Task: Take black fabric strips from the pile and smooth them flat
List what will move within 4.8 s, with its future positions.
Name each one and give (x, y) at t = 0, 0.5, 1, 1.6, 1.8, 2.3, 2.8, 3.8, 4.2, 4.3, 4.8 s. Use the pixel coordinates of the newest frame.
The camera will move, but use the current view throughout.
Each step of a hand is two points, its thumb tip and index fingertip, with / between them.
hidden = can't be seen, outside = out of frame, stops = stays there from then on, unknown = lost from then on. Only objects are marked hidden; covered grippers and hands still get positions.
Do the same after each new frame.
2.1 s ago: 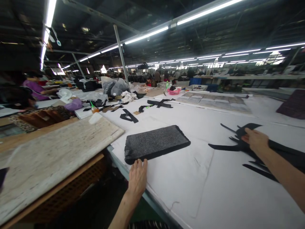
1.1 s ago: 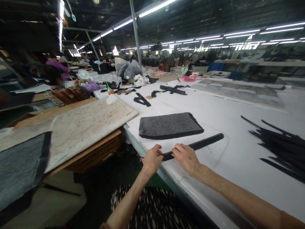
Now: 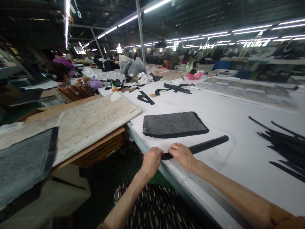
black fabric strip: (194, 149) (194, 149) (194, 148) (194, 150) (190, 150) (188, 151) (180, 157) (165, 165) stops
left hand: (160, 153)/(164, 156) (159, 158)/(164, 160) (158, 162)/(165, 159) (152, 159)/(155, 158) (158, 155)/(157, 164) (158, 158)/(156, 165) (151, 163)/(149, 168) (140, 170)/(137, 177) (162, 163)/(161, 168) stops
right hand: (170, 152)/(171, 156) (172, 155)/(172, 158) (172, 156)/(169, 156) (174, 155)/(170, 156) (167, 158)/(165, 158) (168, 158)/(167, 160) (179, 156)/(176, 157) (171, 160)/(170, 164) (170, 161)/(171, 164) (170, 161)/(171, 164) (186, 156)/(183, 158)

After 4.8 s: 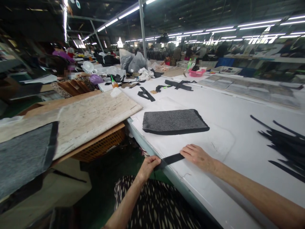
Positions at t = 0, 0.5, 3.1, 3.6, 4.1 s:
black fabric strip: (164, 162) (148, 170) (217, 128) hidden hidden
left hand: (162, 160)/(160, 165) (146, 168)/(143, 175) unknown
right hand: (185, 153)/(182, 155) (168, 159)/(168, 161) (248, 123)/(250, 130) unknown

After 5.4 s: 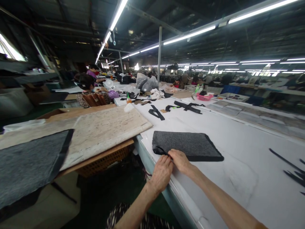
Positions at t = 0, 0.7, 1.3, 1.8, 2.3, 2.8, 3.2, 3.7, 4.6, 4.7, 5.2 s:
black fabric strip: (165, 152) (167, 158) (187, 160) (189, 158) stops
black fabric strip: hidden hidden hidden hidden outside (251, 157) (220, 181) (218, 181) (214, 182) stops
left hand: (169, 166)/(172, 166) (169, 170)/(173, 166) (165, 170)/(169, 165) (163, 169)/(170, 161) (162, 167)/(170, 161) (179, 171)/(184, 171) (186, 168)/(183, 172) (174, 183)/(180, 174) (172, 180)/(177, 181) stops
right hand: (173, 156)/(170, 160) (174, 159)/(172, 164) (171, 159)/(168, 161) (215, 148)/(218, 153) outside (251, 164)/(256, 174) (203, 185)/(197, 186) (192, 183)/(191, 185) (184, 179)/(184, 185) (183, 179)/(184, 185) (185, 182)/(183, 185)

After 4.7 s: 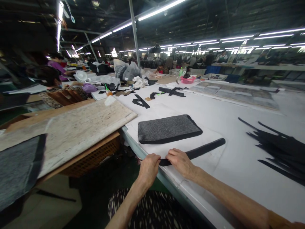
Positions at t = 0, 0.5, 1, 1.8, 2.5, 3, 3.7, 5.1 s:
left hand: (158, 160)/(161, 161) (157, 160)/(161, 162) (157, 160)/(161, 163) (158, 165)/(160, 168) (158, 168)/(161, 168) (149, 171)/(159, 163) (151, 165)/(156, 161) (161, 176)/(167, 165)

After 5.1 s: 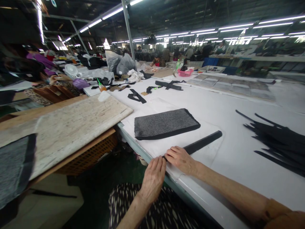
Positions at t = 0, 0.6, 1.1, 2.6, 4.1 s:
right hand: (168, 158)/(168, 160) (169, 156)/(169, 159) (171, 157)/(170, 158) (178, 153)/(176, 155) (178, 153)/(175, 155)

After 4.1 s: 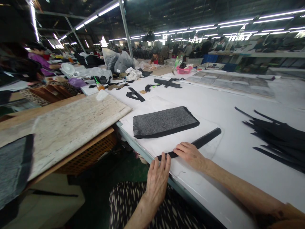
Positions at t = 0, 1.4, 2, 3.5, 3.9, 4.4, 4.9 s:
left hand: (161, 169)/(168, 156) (161, 170)/(168, 158) (159, 173)/(167, 159) (154, 174)/(162, 158) (156, 167)/(163, 154) (157, 163)/(165, 150) (157, 163)/(163, 152)
right hand: (177, 151)/(174, 153) (177, 151)/(175, 153) (177, 152)/(175, 153) (167, 151)/(167, 153) (172, 148)/(170, 151) stops

